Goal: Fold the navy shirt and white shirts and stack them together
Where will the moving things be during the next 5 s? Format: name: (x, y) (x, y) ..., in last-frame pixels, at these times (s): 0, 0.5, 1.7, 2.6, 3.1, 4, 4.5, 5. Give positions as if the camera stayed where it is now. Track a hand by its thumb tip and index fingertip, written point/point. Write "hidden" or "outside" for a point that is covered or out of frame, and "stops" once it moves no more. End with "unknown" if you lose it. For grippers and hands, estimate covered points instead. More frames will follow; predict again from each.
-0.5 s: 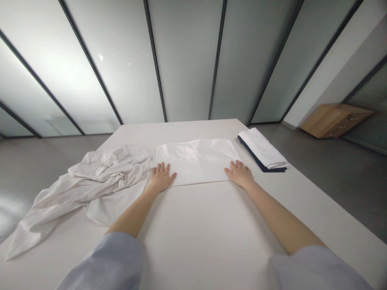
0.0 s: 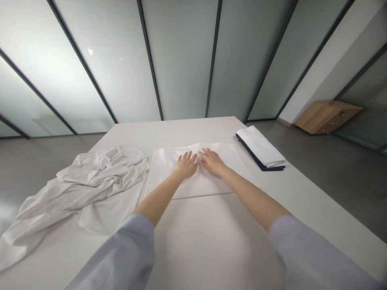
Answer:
folded white shirt: (198, 171) (196, 171) (198, 176) (194, 170) (195, 170) (196, 173) (196, 173) (195, 143)
left hand: (196, 163)/(195, 154) (185, 158)/(180, 152) (185, 175)/(185, 165) (192, 196)/(187, 181) (175, 162)/(172, 159) (178, 165)/(179, 157) (176, 167)/(177, 157) (170, 131)/(169, 126)
right hand: (203, 160)/(199, 152) (204, 156)/(207, 150) (214, 151)/(216, 145) (207, 164)/(206, 158) (213, 161)/(216, 161) (216, 163)/(212, 155) (218, 167)/(211, 157) (224, 127)/(221, 125)

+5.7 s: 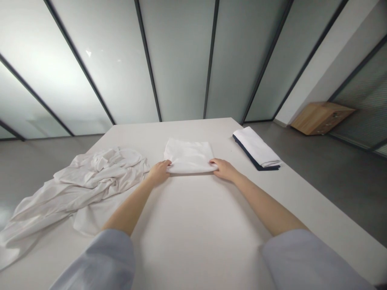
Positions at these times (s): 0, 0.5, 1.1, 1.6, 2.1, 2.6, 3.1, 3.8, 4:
folded white shirt: (190, 157) (189, 158) (191, 160) (191, 159) (190, 163) (188, 165) (190, 172) stops
left hand: (166, 174)/(171, 166) (169, 169)/(169, 167) (169, 170)/(169, 165) (169, 166)/(169, 167) (168, 162)/(166, 166) (162, 164)/(160, 154) (165, 166)/(168, 165) (164, 169)/(163, 168) (163, 166)/(160, 164)
right hand: (215, 171)/(208, 164) (212, 168)/(208, 163) (211, 169)/(209, 163) (212, 165)/(209, 163) (213, 161)/(213, 155) (213, 163)/(210, 158) (216, 163)/(211, 158) stops

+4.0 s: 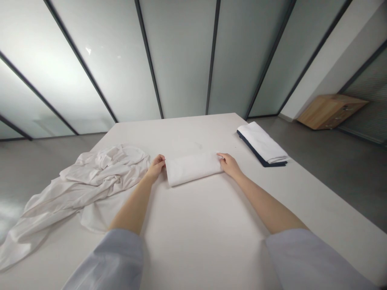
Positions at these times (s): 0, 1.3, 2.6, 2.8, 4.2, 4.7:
folded white shirt: (193, 168) (196, 165) (228, 159) (247, 152) (268, 140) (268, 140)
left hand: (167, 163)/(163, 161) (187, 161)/(175, 150) (168, 160)/(162, 154) (168, 161)/(163, 155) (173, 164)/(174, 164) (174, 164)/(175, 165)
right hand: (221, 160)/(215, 155) (201, 165)/(208, 161) (232, 152)/(238, 154) (250, 144)/(255, 147) (211, 163)/(209, 159) (211, 166)/(209, 162)

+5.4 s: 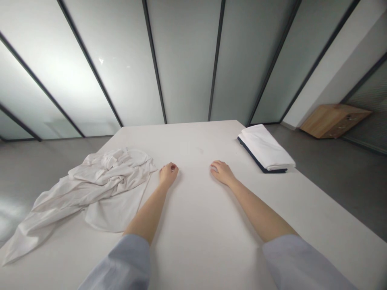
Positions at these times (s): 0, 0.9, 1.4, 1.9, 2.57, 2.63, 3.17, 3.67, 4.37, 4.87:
crumpled white shirt: (114, 169) (113, 170) (114, 170) (199, 150) (196, 157) (196, 157) (195, 161) (199, 162) (193, 166) (192, 167)
left hand: (176, 168)/(177, 169) (143, 164)/(141, 156) (116, 162)/(116, 161) (188, 149)/(185, 136) (188, 176)/(190, 168) (189, 178)/(191, 168) (178, 167)/(180, 162) (191, 178)/(193, 165) (179, 162)/(177, 160) (185, 166)/(180, 158)
right hand: (212, 170)/(210, 167) (212, 170)/(210, 167) (212, 169)/(210, 167) (226, 160)/(225, 155) (219, 166)/(218, 159) (217, 167)/(216, 162) (199, 180)/(198, 180) (214, 167)/(212, 162) (200, 175)/(200, 182) (213, 165)/(212, 159)

